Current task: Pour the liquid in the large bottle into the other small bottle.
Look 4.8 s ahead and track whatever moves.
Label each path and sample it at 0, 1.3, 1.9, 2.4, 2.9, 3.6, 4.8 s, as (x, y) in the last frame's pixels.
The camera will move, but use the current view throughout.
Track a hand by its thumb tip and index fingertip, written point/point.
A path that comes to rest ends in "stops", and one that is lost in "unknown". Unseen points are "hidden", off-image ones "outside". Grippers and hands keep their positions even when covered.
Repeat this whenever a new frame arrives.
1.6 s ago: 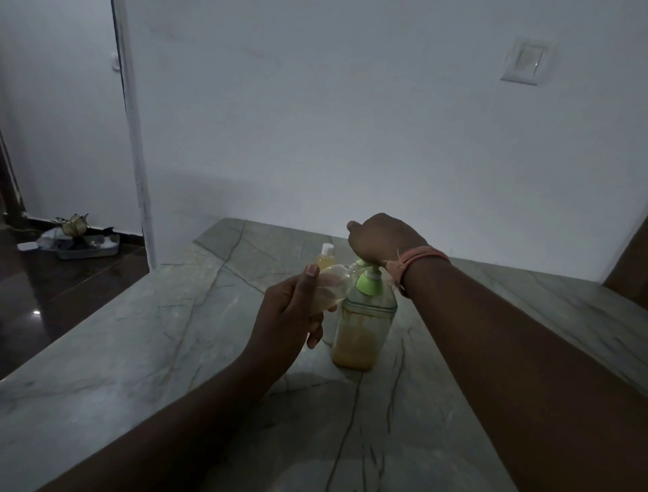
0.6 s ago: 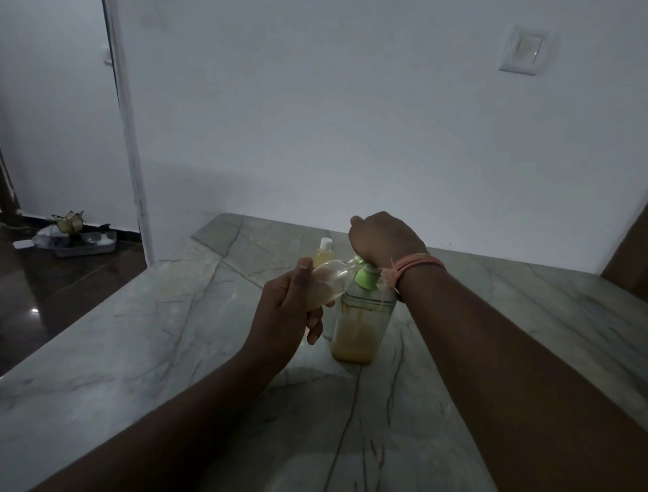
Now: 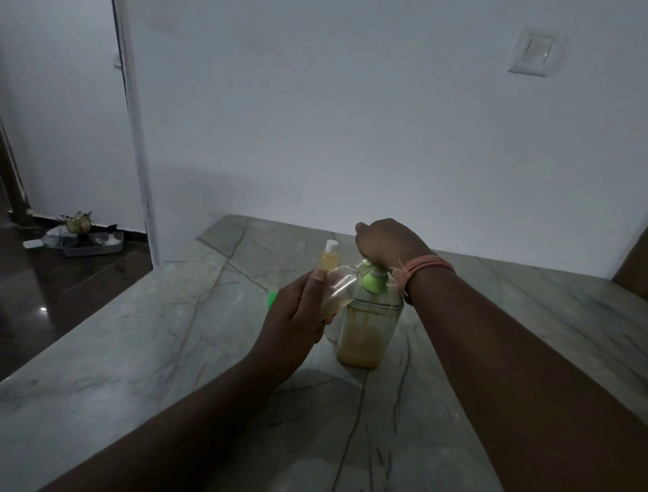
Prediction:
left hand: (318, 274)/(341, 287) (316, 272)/(341, 283) (318, 272)/(340, 285) (304, 268)/(328, 284) (315, 270)/(337, 283) stops
right hand: (379, 237)/(371, 238) (364, 227)/(358, 251) (358, 225)/(370, 254) (356, 226)/(366, 251) (363, 227)/(366, 252) (359, 222)/(367, 247) (365, 227)/(365, 251)

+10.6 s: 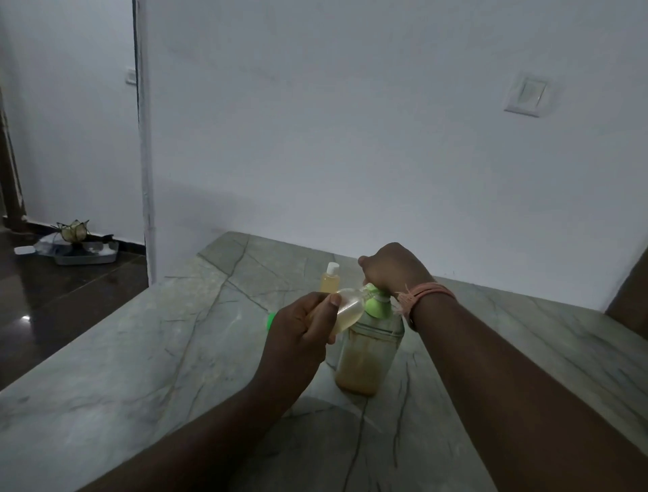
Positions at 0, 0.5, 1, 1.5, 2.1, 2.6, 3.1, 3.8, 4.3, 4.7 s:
right hand: (365, 263)/(365, 279) (358, 257)/(363, 277) (362, 254)/(370, 269) (359, 252)/(367, 271) (359, 249)/(366, 267) (358, 244)/(368, 265) (362, 244)/(367, 267) (371, 254)/(373, 272) (369, 254)/(376, 270) (369, 256)/(370, 271)

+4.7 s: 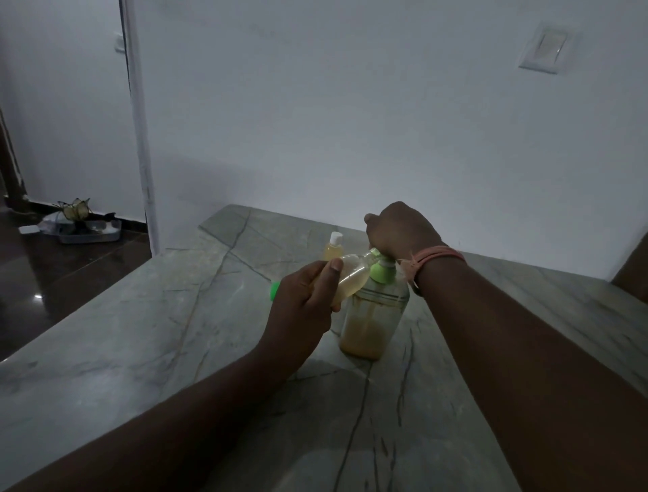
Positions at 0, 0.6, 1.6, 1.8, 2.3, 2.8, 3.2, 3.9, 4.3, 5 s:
right hand: (373, 222)/(375, 238) (369, 218)/(376, 233) (358, 212)/(370, 231) (363, 222)/(367, 230) (365, 224)/(371, 233) (361, 227)/(373, 239) (361, 223)/(374, 235) (362, 225)/(369, 238) (365, 228)/(376, 238) (365, 217)/(373, 233)

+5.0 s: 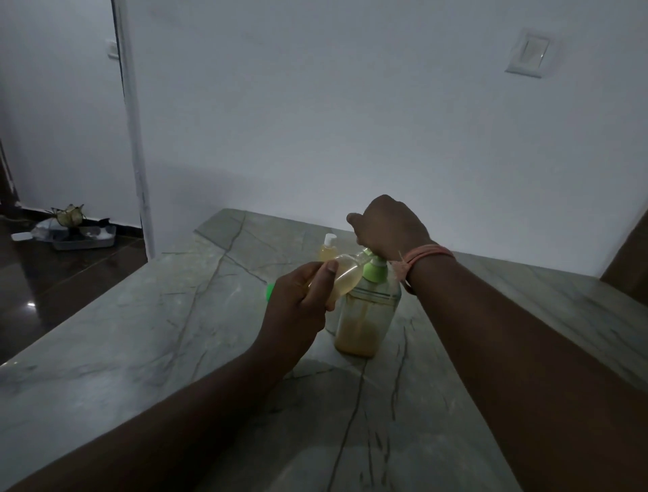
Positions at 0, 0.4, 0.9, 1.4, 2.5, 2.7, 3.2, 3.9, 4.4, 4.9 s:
right hand: (357, 219)/(365, 234) (353, 216)/(366, 230) (353, 217)/(362, 237) (355, 217)/(362, 235) (355, 231)/(360, 244) (351, 223)/(361, 239) (348, 227)/(356, 242) (359, 232)/(363, 244) stops

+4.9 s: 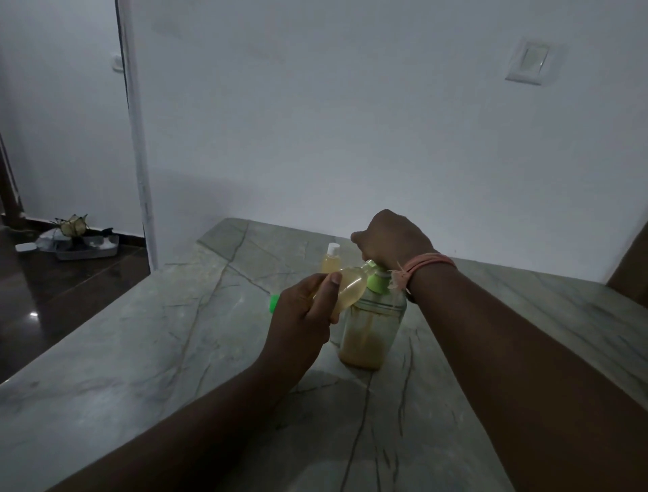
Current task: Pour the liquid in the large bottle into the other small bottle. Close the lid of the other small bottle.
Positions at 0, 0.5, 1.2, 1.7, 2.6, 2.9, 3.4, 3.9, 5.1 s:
small clear rounded bottle: (348, 288) (348, 289) (330, 280) (259, 256) (261, 253) (266, 253) (278, 254) (284, 259) (274, 254)
green bottle cap: (274, 303) (274, 303) (274, 303) (274, 303) (287, 215) (286, 208) (285, 221) (293, 229) (275, 208)
left hand: (332, 276)/(347, 291) (332, 278)/(345, 287) (314, 270)/(331, 272) (241, 253)/(262, 250) (244, 251)/(255, 244) (251, 251)/(259, 243) (263, 250)/(273, 243) (267, 254)/(282, 250) (261, 243)/(291, 247)
right hand: (361, 238)/(365, 251) (360, 238)/(365, 254) (356, 172)/(354, 199) (286, 230)/(288, 240) (281, 215)/(297, 205) (289, 214)/(279, 200) (292, 229)/(277, 214) (276, 192)/(307, 228) (250, 196)/(256, 230)

